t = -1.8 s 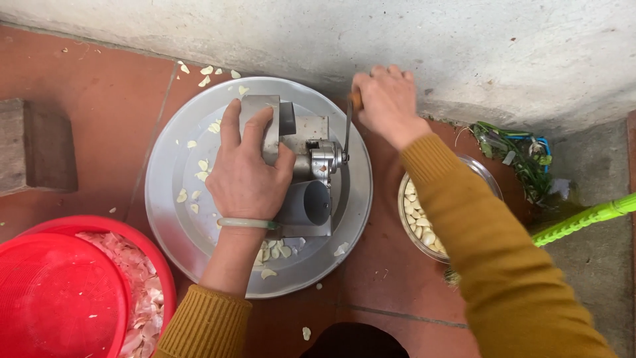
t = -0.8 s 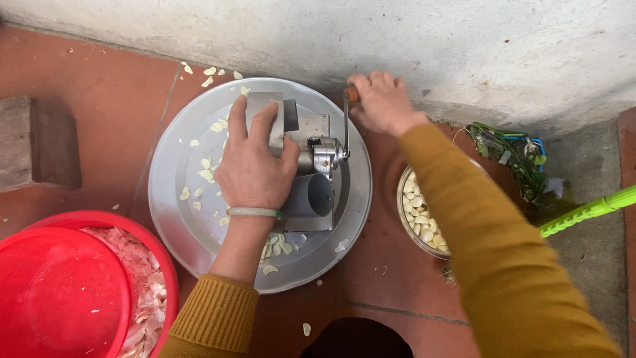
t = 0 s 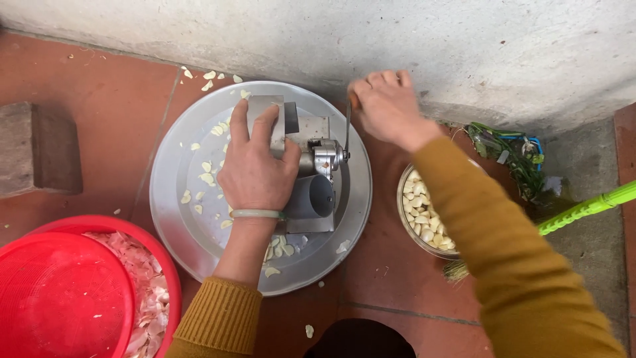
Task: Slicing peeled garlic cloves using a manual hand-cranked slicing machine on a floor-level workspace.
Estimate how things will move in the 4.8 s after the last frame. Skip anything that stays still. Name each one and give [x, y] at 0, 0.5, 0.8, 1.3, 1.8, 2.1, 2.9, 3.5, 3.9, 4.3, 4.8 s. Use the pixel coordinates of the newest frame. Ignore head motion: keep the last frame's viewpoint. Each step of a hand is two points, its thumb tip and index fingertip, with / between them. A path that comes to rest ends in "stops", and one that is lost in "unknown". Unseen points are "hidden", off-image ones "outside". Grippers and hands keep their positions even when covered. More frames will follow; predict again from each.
slicer crank with wooden handle: [372, 98] [356, 210] [382, 141] [360, 95] [364, 97] [364, 97] [364, 97] [364, 97] [364, 97] [364, 97] [360, 101]
clear glass bowl of peeled garlic: [448, 208] [448, 208] [448, 208] [448, 208] [448, 208] [429, 202] [419, 212] stops
handful of peeled garlic cloves: hidden hidden hidden hidden hidden [430, 204] [396, 198] [353, 178] [339, 189] [330, 191] [319, 195]
right hand: [357, 108]/[359, 101] [348, 218]/[350, 211] [377, 149]/[373, 135] [347, 108]/[344, 90] [423, 188]/[457, 175] [398, 195]/[422, 177] [393, 185]/[382, 174] [335, 169]/[360, 147] [355, 176]/[338, 166] [321, 175]/[319, 140] [352, 127]/[346, 81]

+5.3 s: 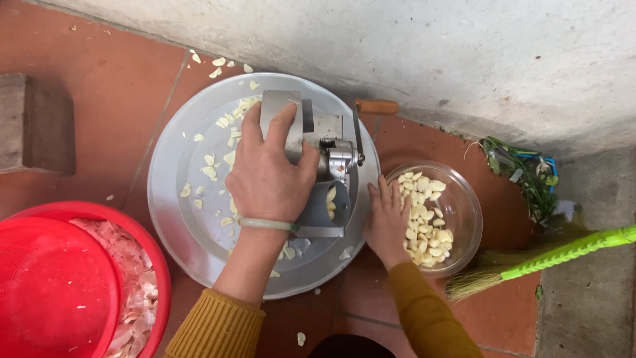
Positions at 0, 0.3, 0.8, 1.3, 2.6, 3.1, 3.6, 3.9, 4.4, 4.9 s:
slicer crank with wooden handle: [378, 106] [378, 106] [365, 118] [376, 230] [404, 140] [367, 187] [400, 109] [367, 161] [405, 177] [372, 157]
clear glass bowl of peeled garlic: [428, 219] [455, 226] stops
right hand: [370, 215]/[370, 184] [388, 189]/[404, 161] [355, 129]/[352, 127] [366, 236]/[370, 233] [393, 140]/[383, 128] [360, 192]/[351, 173] [392, 112]/[383, 98] [354, 163]/[351, 142] [412, 185]/[393, 162] [359, 166]/[354, 141]

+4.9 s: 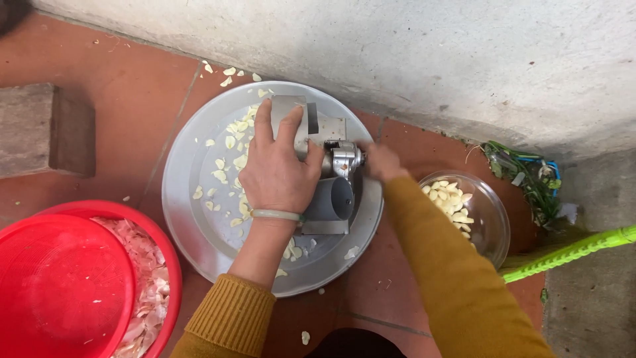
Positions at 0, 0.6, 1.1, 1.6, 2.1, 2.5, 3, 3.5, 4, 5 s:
slicer crank with wooden handle: [374, 157] [401, 113] [368, 197] [400, 131] [407, 97] stops
handful of peeled garlic cloves: hidden hidden hidden hidden hidden [452, 224] [465, 232] [389, 181] [373, 183] hidden
right hand: [361, 167]/[356, 144] [388, 126]/[381, 98] [359, 210]/[362, 187] [393, 142]/[395, 124] [413, 241]/[432, 202] [420, 222]/[445, 203] [469, 214]/[472, 211] [407, 154]/[414, 146] [376, 169]/[376, 161] [393, 120]/[394, 72]

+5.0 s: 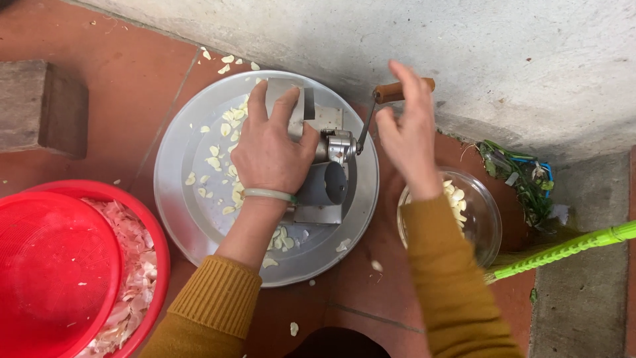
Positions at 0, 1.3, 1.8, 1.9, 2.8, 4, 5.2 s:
slicer crank with wooden handle: [403, 89] [387, 88] [365, 193] [370, 204] [397, 178] [401, 99] [387, 107]
right hand: [390, 111]/[393, 63] [383, 96]/[373, 96] [356, 206]/[357, 196] [372, 223]/[369, 211] [388, 195]/[390, 183] [401, 101]/[397, 90] [401, 149]/[399, 136]

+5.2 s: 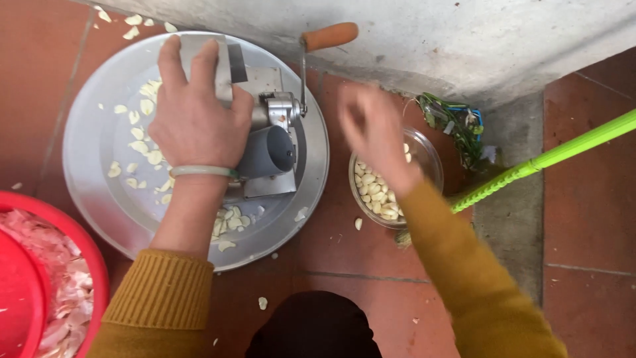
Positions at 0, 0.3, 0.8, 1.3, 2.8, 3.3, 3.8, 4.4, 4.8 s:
slicer crank with wooden handle: [330, 37] [330, 37] [330, 37] [330, 37] [330, 37] [330, 37] [330, 37] [306, 70] [310, 134]
handful of peeled garlic cloves: hidden hidden hidden [384, 184] [304, 132] [288, 152] [278, 155] stops
right hand: [346, 110]/[342, 97] [356, 229]/[362, 213] [375, 201]/[404, 177] [371, 190]/[387, 168] [337, 105]/[324, 92] [290, 138]/[285, 120] [302, 150]/[301, 98] [294, 82]/[289, 67] [293, 132]/[296, 129]

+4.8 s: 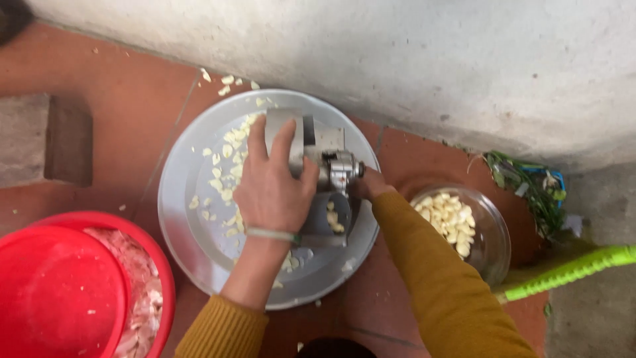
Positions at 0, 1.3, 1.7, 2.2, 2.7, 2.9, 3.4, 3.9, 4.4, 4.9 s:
slicer crank with wooden handle: [366, 184] [373, 231] [391, 112] [372, 232] [372, 140] [371, 197] [401, 137] [372, 205] [393, 115] [379, 235]
right hand: [349, 180]/[352, 176] [359, 244]/[368, 233] [384, 120]/[375, 105] [361, 253]/[366, 224] [358, 162]/[361, 129] [357, 214]/[361, 195] [391, 142]/[392, 126] [355, 223]/[361, 204] [372, 133]/[374, 100] [370, 252]/[373, 227]

